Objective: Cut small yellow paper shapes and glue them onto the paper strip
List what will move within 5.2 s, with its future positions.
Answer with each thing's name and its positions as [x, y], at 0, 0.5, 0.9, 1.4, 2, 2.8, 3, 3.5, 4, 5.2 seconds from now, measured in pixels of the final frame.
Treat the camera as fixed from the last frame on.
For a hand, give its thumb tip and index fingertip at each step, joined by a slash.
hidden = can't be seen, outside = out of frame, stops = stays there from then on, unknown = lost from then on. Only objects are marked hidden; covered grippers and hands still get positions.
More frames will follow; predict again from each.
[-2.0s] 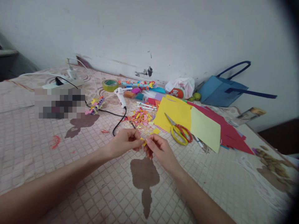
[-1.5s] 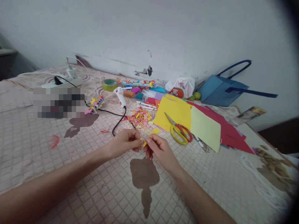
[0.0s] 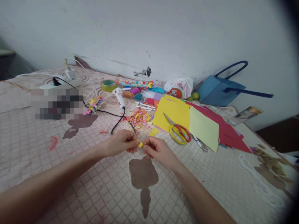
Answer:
small yellow paper piece: [140, 144] [139, 151] stops
small yellow paper piece: [151, 134] [152, 135] [148, 137] [144, 143] [143, 140] stops
left hand: [142, 144]/[136, 148] [135, 150]/[137, 148] [138, 142]/[142, 137] [141, 143]/[144, 142] [144, 140]/[140, 139] [144, 140]/[140, 143] [145, 140]/[140, 143] [143, 139]/[139, 142] [145, 142]/[141, 144] [145, 141]/[140, 146]
right hand: [145, 144]/[147, 147] [153, 137]/[153, 133] [150, 136]/[154, 135] [147, 138]/[147, 142] [146, 139]/[146, 142] [145, 140]/[146, 144] [146, 140]/[146, 144] [149, 137]/[145, 144] [146, 140]/[146, 145] [144, 142]/[145, 148]

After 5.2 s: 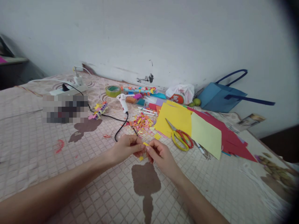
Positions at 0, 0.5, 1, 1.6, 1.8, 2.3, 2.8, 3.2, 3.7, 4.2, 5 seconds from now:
red and yellow scissors: [178, 136] [178, 136] [178, 136] [178, 136] [178, 136] [178, 136] [178, 136] [178, 136] [178, 136] [177, 134] [161, 136]
small yellow paper piece: [141, 158] [141, 158] [141, 158] [140, 155] [141, 154] [149, 140] hidden hidden hidden [149, 140] [149, 140]
small yellow paper piece: [145, 144] [144, 147] [144, 145] [138, 133] [138, 134] [139, 136] [141, 136] [141, 141] [139, 142] [137, 131] [143, 145]
left hand: [148, 146]/[143, 151] [147, 145]/[142, 149] [147, 149]/[141, 152] [139, 132]/[135, 136] [139, 133]/[135, 136] [140, 134]/[136, 138] [143, 139]/[139, 141] [144, 144]/[138, 146] [142, 141]/[138, 143] [139, 130]/[134, 135] [146, 144]/[141, 146]
right hand: [147, 147]/[148, 154] [147, 146]/[147, 154] [147, 146]/[148, 152] [141, 158]/[142, 153] [142, 157]/[143, 155] [147, 131]/[148, 135] [144, 136]/[145, 141] [143, 137]/[144, 143] [143, 138]/[144, 144] [177, 137]/[184, 136] [146, 141]/[152, 141]

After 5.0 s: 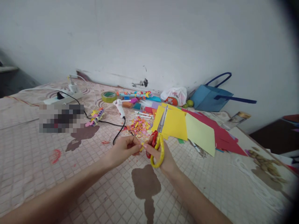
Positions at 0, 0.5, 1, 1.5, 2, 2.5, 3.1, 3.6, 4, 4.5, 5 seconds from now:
red and yellow scissors: [158, 138] [158, 136] [155, 139] [154, 140] [146, 156] [150, 149] [144, 157] [146, 155] [144, 158] stops
small yellow paper piece: [142, 148] [142, 146] [141, 143] [142, 143] [129, 131] stops
left hand: [144, 146]/[139, 149] [144, 147]/[139, 150] [143, 144]/[139, 147] [143, 143]/[139, 146] [130, 131]/[127, 135] [129, 129]/[128, 132] [129, 130]/[126, 134] stops
right hand: [144, 144]/[150, 144] [146, 142]/[152, 142] [144, 145]/[148, 144] [142, 146]/[148, 146] [139, 154]/[138, 161] [145, 149]/[143, 155] [138, 159]/[139, 166] [140, 157]/[140, 164] [137, 158]/[139, 165] stops

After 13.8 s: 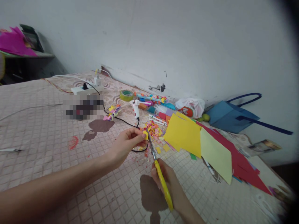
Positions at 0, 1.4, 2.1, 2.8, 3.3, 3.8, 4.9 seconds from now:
red and yellow scissors: [157, 166] [161, 163] [170, 156] [171, 154] [175, 156] [169, 161] [178, 154]
small yellow paper piece: [146, 135] [147, 139] [152, 165] [152, 163] [156, 163] [154, 161] [160, 159]
left hand: [146, 135]/[143, 137] [148, 139]/[145, 141] [155, 163]/[155, 160] unknown
right hand: [150, 168]/[155, 174] [154, 163]/[156, 172] [156, 162]/[160, 162] [157, 162]/[161, 162] [160, 160]/[163, 161] [158, 161]/[159, 164] [163, 157]/[166, 158]

